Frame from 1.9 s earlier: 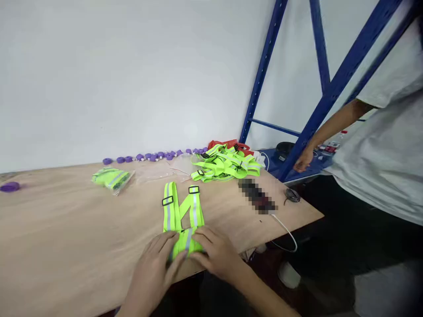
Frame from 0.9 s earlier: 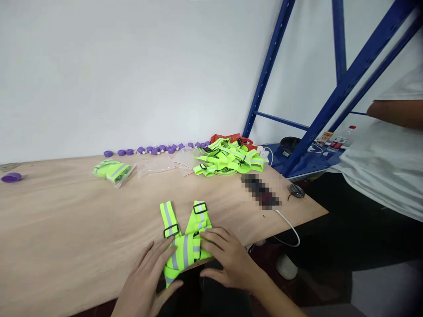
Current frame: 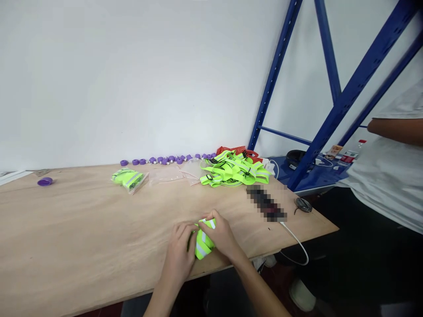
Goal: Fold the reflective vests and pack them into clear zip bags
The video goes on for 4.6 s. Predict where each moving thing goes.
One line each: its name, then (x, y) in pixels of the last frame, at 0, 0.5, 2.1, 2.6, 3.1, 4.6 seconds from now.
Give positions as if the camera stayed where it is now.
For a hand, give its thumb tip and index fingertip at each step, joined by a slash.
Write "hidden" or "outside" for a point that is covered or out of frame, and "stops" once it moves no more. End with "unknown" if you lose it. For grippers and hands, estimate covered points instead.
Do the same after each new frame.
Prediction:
neon yellow reflective vest: (205, 239) (201, 243) hidden (209, 220) (208, 235) (209, 227)
clear zip bag: (165, 176) (165, 176) (172, 165) (182, 221) (194, 241) (194, 249)
left hand: (195, 232)/(201, 231) (191, 229)/(195, 228) (176, 172)/(171, 153) (186, 240)/(199, 196) (194, 259)/(205, 214) (214, 221)/(209, 196)
right hand: (201, 222)/(205, 222) (196, 268)/(191, 226) unknown

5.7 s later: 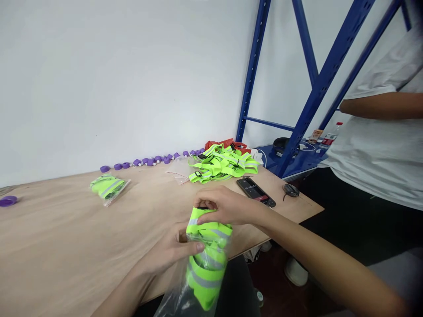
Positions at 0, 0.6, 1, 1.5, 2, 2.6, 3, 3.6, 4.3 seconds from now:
neon yellow reflective vest: (208, 254) (194, 240) (192, 241) (188, 249) (182, 230) (175, 231) (179, 229) (180, 234) (188, 234)
clear zip bag: (195, 282) (177, 264) (180, 253) (185, 253) (182, 230) (175, 230) (179, 228) (180, 232) (188, 231)
left hand: (206, 243)/(212, 233) (189, 223)/(194, 211) (191, 219)/(194, 224) (202, 215)/(207, 217) (191, 224)/(191, 201) (182, 219)/(174, 208) (185, 219)/(179, 206) (170, 208)/(175, 212) (165, 215)/(166, 214)
right hand: (195, 226)/(199, 215) (200, 215)/(199, 211) (202, 209)/(202, 214) (201, 222)/(205, 219) (188, 219)/(185, 218) (184, 206)/(186, 206) (181, 202)/(179, 206) (198, 207)/(200, 208) (204, 205)/(204, 203)

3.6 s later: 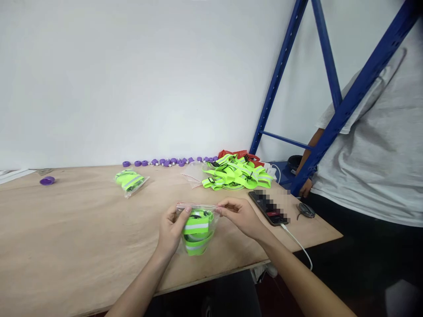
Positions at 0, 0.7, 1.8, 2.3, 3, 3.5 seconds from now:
neon yellow reflective vest: (198, 232) (204, 233) (204, 235) (194, 238) (166, 176) (165, 170)
clear zip bag: (198, 230) (205, 230) (205, 233) (195, 235) (166, 176) (165, 170)
left hand: (191, 206)/(193, 210) (184, 212)/(183, 212) (201, 211)/(199, 216) (193, 210)/(191, 217) (171, 190)/(171, 189) (171, 189)/(172, 186)
right hand: (216, 209)/(216, 212) (221, 208)/(220, 207) (213, 213)/(212, 215) (213, 215)/(209, 207) (236, 213)/(232, 211) (231, 178)/(231, 168)

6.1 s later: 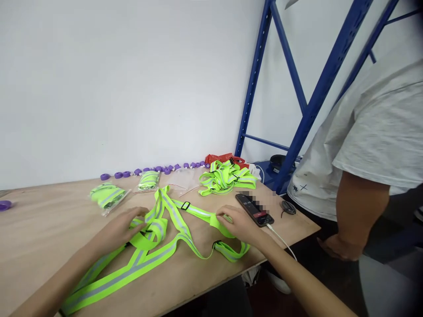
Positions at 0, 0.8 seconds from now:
neon yellow reflective vest: (165, 236) (154, 234)
left hand: (148, 221)/(150, 212) (112, 191)/(104, 186)

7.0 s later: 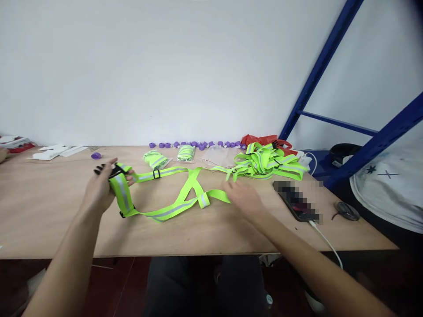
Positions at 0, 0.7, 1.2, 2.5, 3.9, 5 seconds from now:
neon yellow reflective vest: (182, 192) (176, 190) (180, 192) (197, 196) (211, 211) (210, 212)
right hand: (232, 191)/(225, 186) (248, 180)/(248, 178) (283, 172)/(283, 177) (222, 196)/(211, 191) (266, 218)/(263, 212) (209, 252)/(205, 232)

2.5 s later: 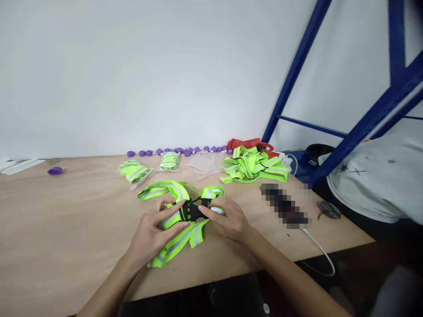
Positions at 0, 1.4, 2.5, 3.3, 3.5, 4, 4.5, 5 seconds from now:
neon yellow reflective vest: (182, 216) (200, 228) (198, 233) (204, 226) (194, 214) (195, 234) (199, 233) (196, 218)
left hand: (185, 222)/(186, 199) (135, 285)/(141, 259) (148, 237)/(162, 230) (219, 271)/(223, 252) (213, 279)/(219, 269) (200, 288)/(196, 241) (199, 259)/(202, 250) (199, 242)/(200, 227)
right hand: (210, 211)/(197, 208) (258, 228)/(254, 221) (199, 284)/(193, 259) (239, 233)/(237, 224) (195, 247)/(182, 240) (196, 285)/(189, 258) (212, 257)/(208, 254) (203, 217)/(206, 218)

